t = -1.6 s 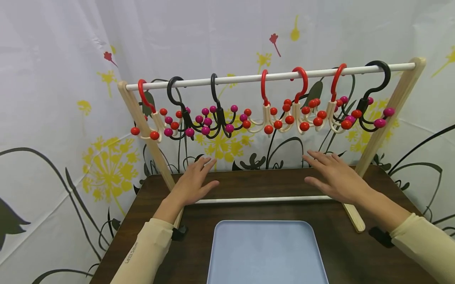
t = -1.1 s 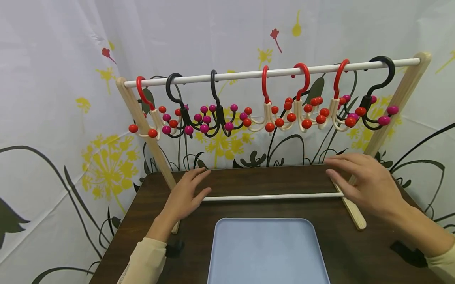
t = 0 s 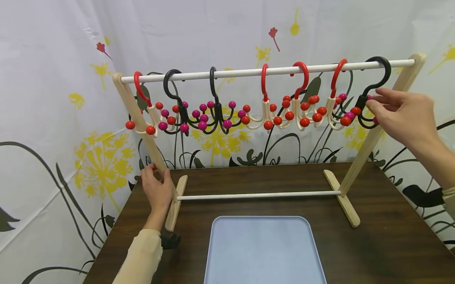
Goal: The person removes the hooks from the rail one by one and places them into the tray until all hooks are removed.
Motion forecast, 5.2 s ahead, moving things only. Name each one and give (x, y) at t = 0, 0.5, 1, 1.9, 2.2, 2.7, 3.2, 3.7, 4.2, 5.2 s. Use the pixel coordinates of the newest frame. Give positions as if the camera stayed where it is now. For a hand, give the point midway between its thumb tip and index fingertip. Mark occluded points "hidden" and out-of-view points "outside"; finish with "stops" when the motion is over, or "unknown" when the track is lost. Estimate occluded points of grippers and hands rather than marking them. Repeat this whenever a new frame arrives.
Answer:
black hook with magenta balls: (361, 102) (362, 101) (362, 99) (381, 91) (396, 98) (379, 177) (315, 227) (298, 229) (296, 228) (297, 226)
right hand: (361, 95) (351, 98) (350, 97) (367, 89) (384, 92) (366, 171) (303, 221) (287, 224) (286, 223) (330, 150)

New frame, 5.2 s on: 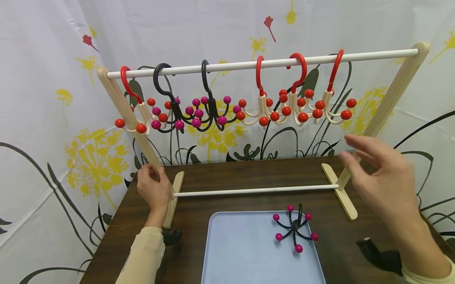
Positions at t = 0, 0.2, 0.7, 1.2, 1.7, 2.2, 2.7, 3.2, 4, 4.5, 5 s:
red and cream hook: (327, 97) (327, 97) (326, 96) (327, 95) (338, 86) (363, 81) (379, 131) (344, 221) (310, 261) (304, 260) (301, 259)
right hand: (329, 147) (333, 110) (312, 95) (315, 95) (324, 86) (350, 83) (366, 131) (330, 219) (297, 261) (294, 260) (291, 257)

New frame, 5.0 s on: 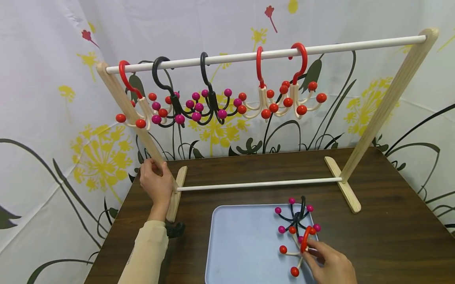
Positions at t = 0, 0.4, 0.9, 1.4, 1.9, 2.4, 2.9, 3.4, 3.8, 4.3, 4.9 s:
red and cream hook: (294, 90) (294, 90) (294, 90) (294, 90) (294, 90) (293, 90) (295, 89) (301, 84) (310, 83) (313, 82) (308, 110)
right hand: (293, 251) (294, 251) (318, 239) (327, 180) (310, 98) (285, 90) (284, 89) (290, 85) (299, 86) (301, 84) (296, 107)

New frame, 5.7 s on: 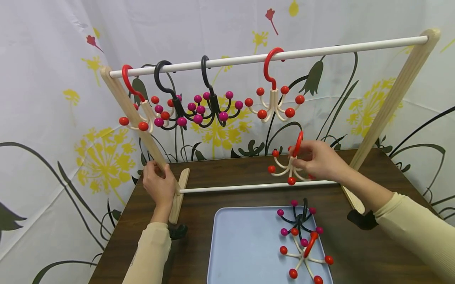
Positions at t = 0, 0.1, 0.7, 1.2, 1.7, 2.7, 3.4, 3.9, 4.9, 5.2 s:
red and cream hook: (293, 161) (288, 172) (274, 203) (272, 212) (271, 212) (271, 221) stops
red and cream hook: (274, 95) (274, 95) (274, 95) (274, 95) (274, 95) (274, 95) (274, 95) (273, 95) (281, 92) (287, 82)
right hand: (280, 159) (276, 170) (263, 202) (259, 208) (262, 210) (270, 209) (275, 133) (265, 89) (268, 96) (273, 86)

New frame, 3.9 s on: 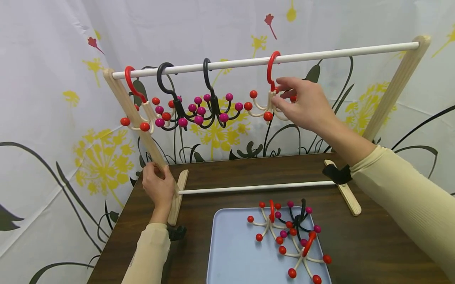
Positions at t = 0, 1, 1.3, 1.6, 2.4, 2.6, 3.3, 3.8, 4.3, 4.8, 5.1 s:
red and cream hook: (272, 97) (279, 95) (285, 85) (291, 87) (290, 208) (276, 253) (274, 272) (283, 267) stops
right hand: (264, 92) (267, 98) (272, 88) (276, 92) (275, 207) (261, 249) (262, 268) (269, 270) (276, 271) (276, 273) (284, 274)

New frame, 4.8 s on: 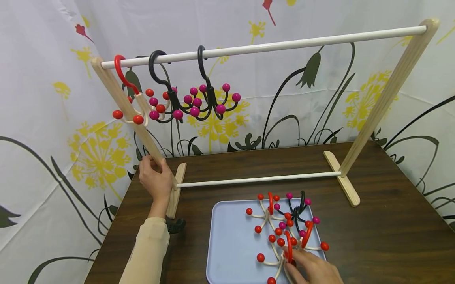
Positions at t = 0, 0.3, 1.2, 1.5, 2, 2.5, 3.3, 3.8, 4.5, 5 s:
black hook with magenta balls: (210, 92) (210, 92) (210, 92) (210, 92) (209, 91) (210, 91) (247, 81) (243, 150) (239, 197) (239, 204)
right hand: (275, 266) (284, 267) (246, 132) (221, 91) (202, 92) (198, 98) (234, 90) (234, 154) (227, 201) (227, 206)

